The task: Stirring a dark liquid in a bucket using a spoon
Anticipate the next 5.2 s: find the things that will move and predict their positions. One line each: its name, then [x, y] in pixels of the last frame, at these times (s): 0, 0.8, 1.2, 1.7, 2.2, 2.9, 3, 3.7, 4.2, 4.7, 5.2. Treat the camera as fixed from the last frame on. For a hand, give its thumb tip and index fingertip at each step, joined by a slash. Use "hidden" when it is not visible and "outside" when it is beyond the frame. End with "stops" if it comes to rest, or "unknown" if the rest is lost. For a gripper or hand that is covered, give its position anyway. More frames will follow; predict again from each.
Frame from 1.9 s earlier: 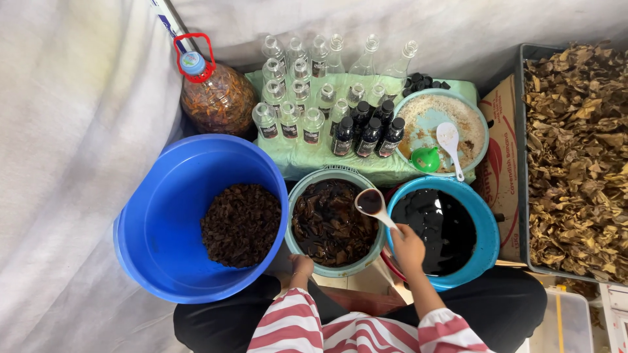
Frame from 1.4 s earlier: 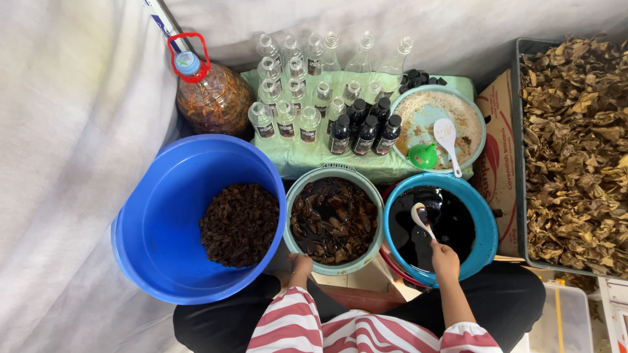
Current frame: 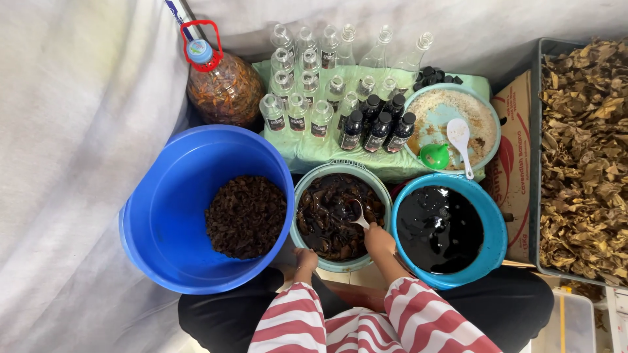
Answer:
white plastic ladle: [359, 216] [425, 210] [455, 220] [386, 201] [356, 215] [360, 212] [363, 210] [448, 220] [445, 200] [354, 214] [358, 214]
right hand: [365, 228]/[375, 232] [432, 232]/[436, 237] [455, 247]/[458, 245] [399, 224]/[402, 221] [365, 227]/[374, 231] [372, 226]/[377, 227] [375, 225]/[379, 226] [450, 242]/[454, 242] [450, 229]/[448, 220] [363, 227]/[372, 232] [364, 226]/[374, 229]

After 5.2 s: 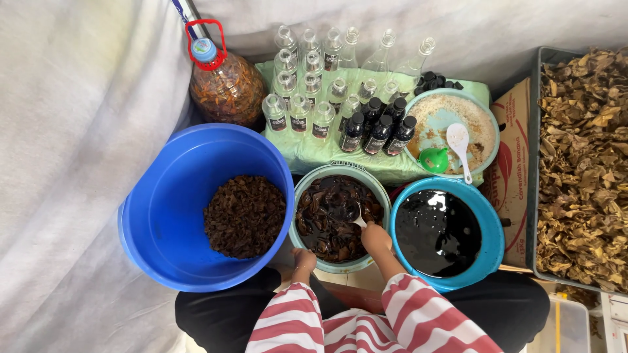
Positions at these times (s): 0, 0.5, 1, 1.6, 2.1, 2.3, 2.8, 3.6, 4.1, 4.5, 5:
white plastic ladle: [357, 216] [365, 208] [424, 214] [449, 221] [355, 220] [352, 219] [354, 219] [411, 215] [449, 229] [429, 207] [353, 224]
right hand: [363, 227]/[372, 231] [377, 225]/[380, 227] [431, 236]/[434, 238] [457, 254]/[459, 244] [366, 233]/[370, 230] [362, 232]/[369, 231] [366, 229]/[372, 228] [424, 236]/[424, 235] [453, 255]/[455, 250] [448, 239]/[440, 225] [362, 237]/[368, 233]

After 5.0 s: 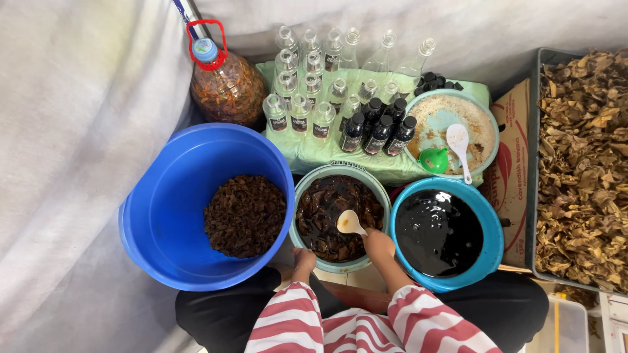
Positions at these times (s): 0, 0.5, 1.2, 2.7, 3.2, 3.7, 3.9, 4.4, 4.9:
white plastic ladle: [352, 225] [354, 225] [404, 205] [356, 220] [356, 220] [375, 210] [409, 209] [450, 225] [374, 211]
right hand: [362, 237]/[368, 233] [366, 236]/[371, 232] [416, 226]/[418, 224] [365, 234]/[373, 234] [367, 232]/[374, 232] [388, 229]/[391, 228] [421, 232]/[423, 231] [455, 251]/[456, 248] [386, 231]/[390, 226]

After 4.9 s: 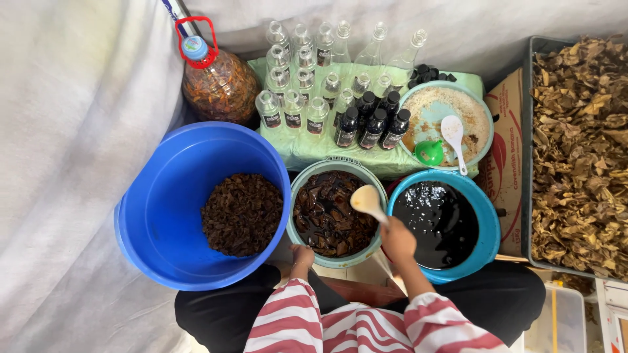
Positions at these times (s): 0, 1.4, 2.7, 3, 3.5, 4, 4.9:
white plastic ladle: [370, 205] [353, 211] [445, 211] [398, 201] [349, 216] [350, 213] [430, 215]
right hand: [382, 224]/[386, 219] [366, 225]/[370, 222] [447, 240]/[449, 231] [408, 228]/[408, 222] [359, 231]/[364, 229] [360, 225]/[365, 226] [435, 237]/[437, 238]

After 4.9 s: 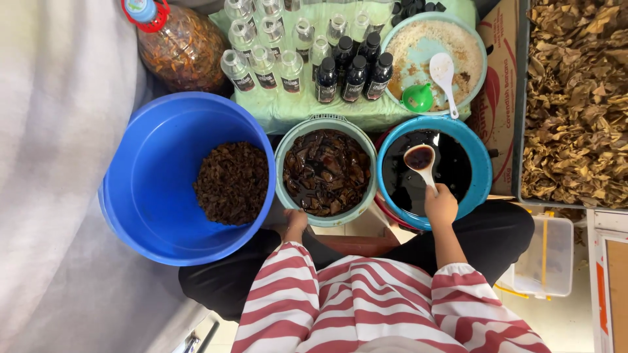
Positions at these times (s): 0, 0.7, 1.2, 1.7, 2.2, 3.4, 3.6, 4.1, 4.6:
white plastic ladle: [423, 165] [421, 156] [335, 178] [338, 179] [359, 167] [359, 157] [336, 170] [341, 169] [343, 164]
right hand: [428, 187]/[431, 187] [424, 196]/[430, 175] [346, 189]/[348, 189] [347, 183]/[351, 186] [373, 182]/[372, 185] [376, 181]/[377, 177] [350, 184]/[355, 186] [350, 178]/[359, 183] [356, 177]/[359, 178]

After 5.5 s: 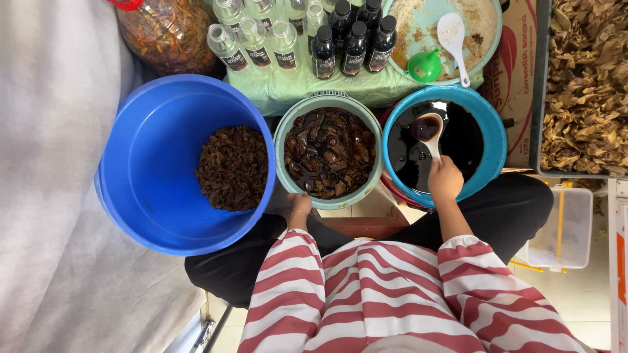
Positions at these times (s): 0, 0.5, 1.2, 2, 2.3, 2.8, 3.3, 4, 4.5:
white plastic ladle: [431, 135] [407, 121] [343, 149] [342, 145] [373, 134] [434, 135] [343, 137] [340, 153] [340, 143]
right hand: [435, 158]/[437, 159] [417, 157]/[419, 140] [353, 163]/[362, 168] [357, 159]/[360, 159] [389, 154]/[388, 158] [435, 166]/[438, 160] [361, 159]/[360, 155] [350, 160]/[355, 164] [357, 159]/[356, 163]

